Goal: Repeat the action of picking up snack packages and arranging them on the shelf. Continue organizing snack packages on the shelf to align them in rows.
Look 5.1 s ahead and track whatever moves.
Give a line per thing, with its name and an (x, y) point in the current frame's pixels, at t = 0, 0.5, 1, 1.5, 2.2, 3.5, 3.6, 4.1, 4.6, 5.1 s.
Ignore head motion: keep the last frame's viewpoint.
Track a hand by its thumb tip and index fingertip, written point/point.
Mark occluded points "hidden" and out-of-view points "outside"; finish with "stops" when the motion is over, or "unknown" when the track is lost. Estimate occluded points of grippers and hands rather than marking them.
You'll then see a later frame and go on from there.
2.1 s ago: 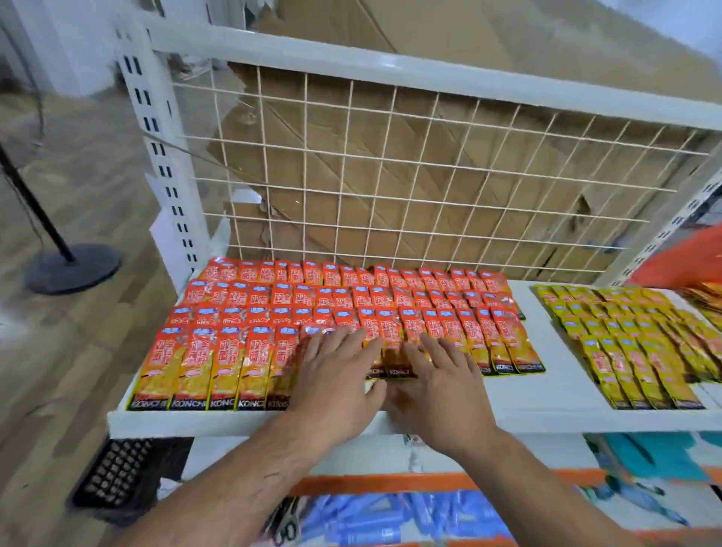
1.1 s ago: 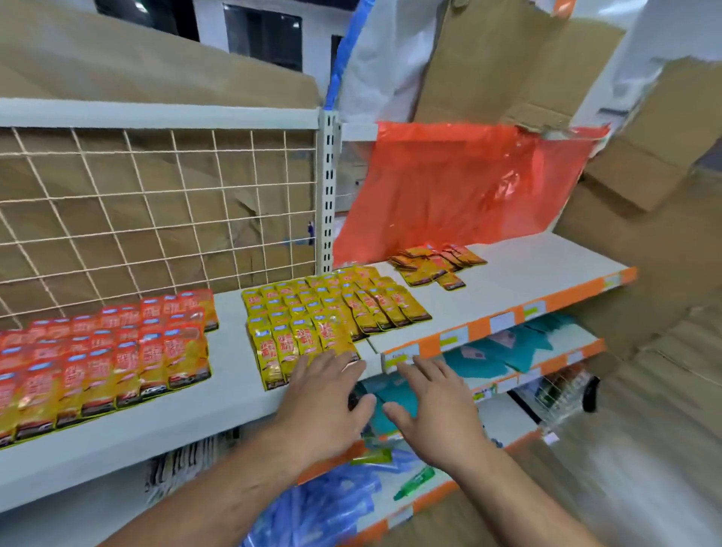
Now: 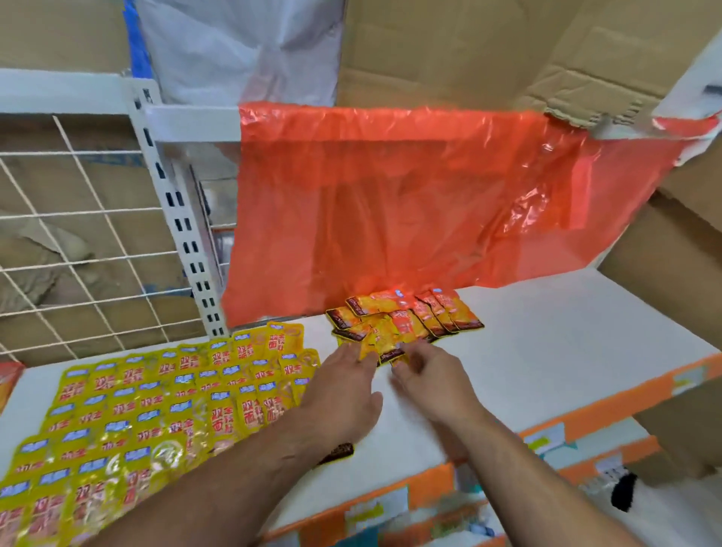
yellow snack packet: (368, 341) (382, 359) (393, 383) (409, 392) (247, 447) (171, 498) stops
yellow snack packet: (387, 339) (410, 349) (418, 368) (431, 366) (311, 409) (220, 480) (220, 482) (227, 484) (220, 480) (220, 480)
red and orange snack packet: (410, 327) (410, 327) (410, 327) (410, 327) (410, 327) (410, 327) (410, 327) (410, 327) (410, 327) (398, 347)
left hand: (380, 389)/(373, 350) (409, 390)/(400, 389) (406, 395)/(374, 383) (391, 394)/(389, 387) (231, 448)/(213, 448) (158, 497)/(144, 466) (160, 498)/(151, 458) (201, 492)/(195, 453) (351, 440)/(346, 406) (451, 379)/(419, 349)
right hand: (395, 367)/(399, 349) (409, 356)/(428, 365) (418, 365)/(440, 368) (428, 366)/(448, 364) (315, 411)/(333, 409) (226, 476)/(250, 477) (226, 477)/(249, 482) (236, 466)/(258, 453) (380, 413)/(385, 390) (470, 347)/(464, 319)

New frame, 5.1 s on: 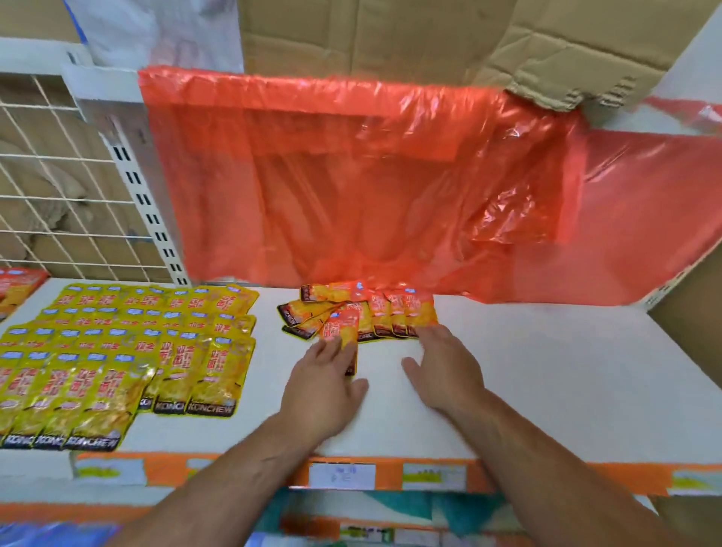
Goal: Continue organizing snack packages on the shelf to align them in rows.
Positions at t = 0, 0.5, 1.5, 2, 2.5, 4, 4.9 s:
red and orange snack packet: (342, 337) (344, 359) (303, 370) outside outside outside outside
red and orange snack packet: (421, 312) (420, 334) (346, 360) (34, 459) outside outside outside
left hand: (363, 380)/(350, 342) (348, 363)/(322, 358) (295, 384)/(284, 385) outside outside outside outside
right hand: (404, 355)/(415, 325) (421, 330)/(447, 331) (353, 369)/(360, 369) (47, 470)/(56, 462) outside outside outside

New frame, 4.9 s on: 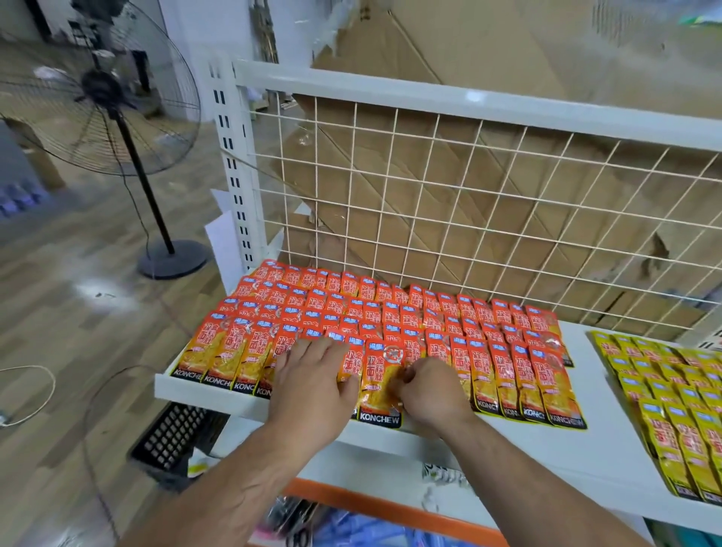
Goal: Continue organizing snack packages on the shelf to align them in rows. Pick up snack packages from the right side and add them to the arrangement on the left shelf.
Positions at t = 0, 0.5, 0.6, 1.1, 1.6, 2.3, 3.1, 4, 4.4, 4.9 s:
red and orange snack packet: (351, 369) (355, 358) (354, 353) (329, 368) stops
red and orange snack packet: (382, 383) (384, 385) (385, 382) (355, 363) stops
left hand: (353, 374)/(345, 349) (368, 389)/(360, 365) (383, 399)/(376, 375) (583, 479)/(556, 416) outside outside outside outside outside outside
right hand: (393, 381)/(401, 396) (397, 382)/(410, 385) (408, 376)/(420, 382) (577, 500)/(590, 450) outside outside outside outside outside outside

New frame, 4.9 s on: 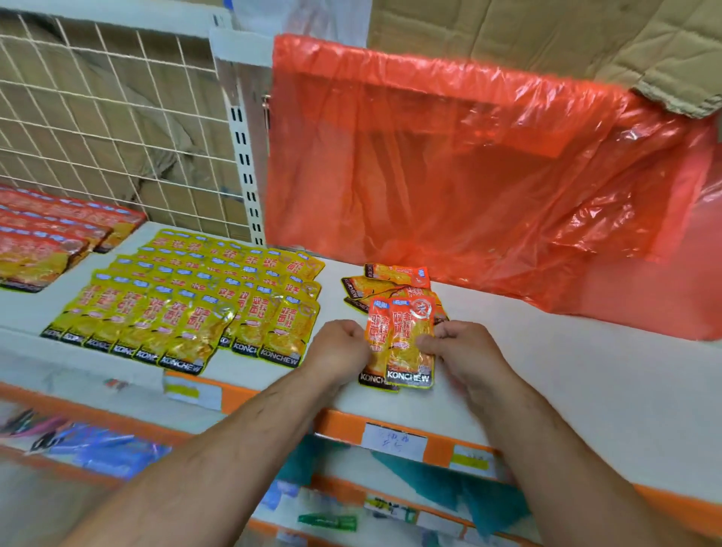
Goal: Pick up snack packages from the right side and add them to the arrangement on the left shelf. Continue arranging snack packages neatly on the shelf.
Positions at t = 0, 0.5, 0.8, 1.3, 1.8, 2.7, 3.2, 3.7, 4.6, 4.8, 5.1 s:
red and orange snack packet: (378, 343) (151, 361) (32, 375) outside outside (5, 281) outside (1, 277) outside stops
red and orange snack packet: (411, 341) (128, 376) outside outside outside outside outside stops
left hand: (360, 353)/(358, 351) (61, 411)/(37, 401) outside outside outside outside outside outside outside outside outside/(19, 309)
right hand: (413, 344)/(432, 349) (118, 380)/(139, 382) outside outside outside outside outside outside outside outside outside/(59, 316)

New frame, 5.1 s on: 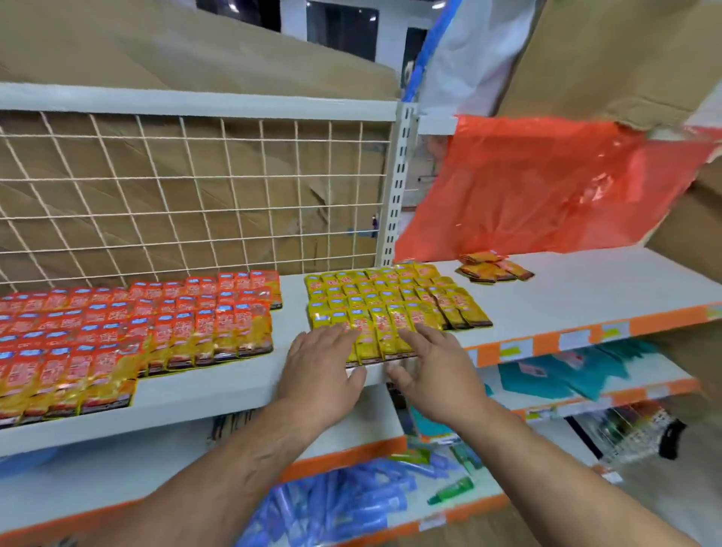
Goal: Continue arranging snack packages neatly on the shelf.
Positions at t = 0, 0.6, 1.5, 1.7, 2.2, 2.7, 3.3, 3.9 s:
red and orange snack packet: hidden hidden (502, 271) (502, 271) (520, 276) (515, 289) (517, 285) (470, 298)
red and orange snack packet: (517, 270) (517, 270) (517, 270) (518, 265) (532, 274) (528, 280) (532, 280) (484, 288)
left hand: (360, 370)/(352, 339) (464, 311)/(458, 288) (503, 282)/(485, 254) (507, 282)/(489, 267) (519, 277)/(509, 275) (526, 289)/(506, 287) (514, 290)/(518, 285) (461, 301)/(459, 297)
right hand: (385, 364)/(399, 326) (478, 315)/(487, 294) (521, 284)/(520, 275) (521, 285)/(517, 277) (538, 275)/(540, 280) (533, 282)/(537, 273) (538, 284)/(541, 278) (489, 288)/(501, 286)

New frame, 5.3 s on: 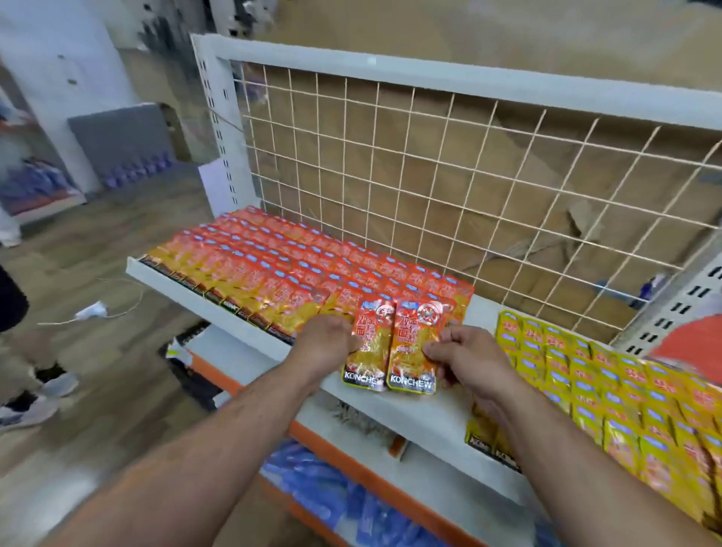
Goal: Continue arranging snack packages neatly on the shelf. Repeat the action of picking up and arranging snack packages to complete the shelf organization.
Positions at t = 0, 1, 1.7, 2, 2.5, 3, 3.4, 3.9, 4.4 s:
red and orange snack packet: (369, 343) (322, 325) (312, 313) (314, 311) (312, 316) (312, 316) hidden hidden hidden
red and orange snack packet: (415, 346) (345, 328) (331, 325) (334, 328) (334, 331) (335, 335) (335, 335) hidden hidden
left hand: (360, 339)/(349, 339) (296, 308)/(296, 304) (303, 303)/(314, 275) (300, 312)/(314, 289) (362, 354)/(379, 313) outside/(603, 477) outside outside outside
right hand: (425, 350)/(440, 350) (355, 338)/(367, 334) (341, 329)/(344, 342) (345, 331)/(348, 344) (362, 367)/(401, 346) outside/(670, 545) outside outside outside

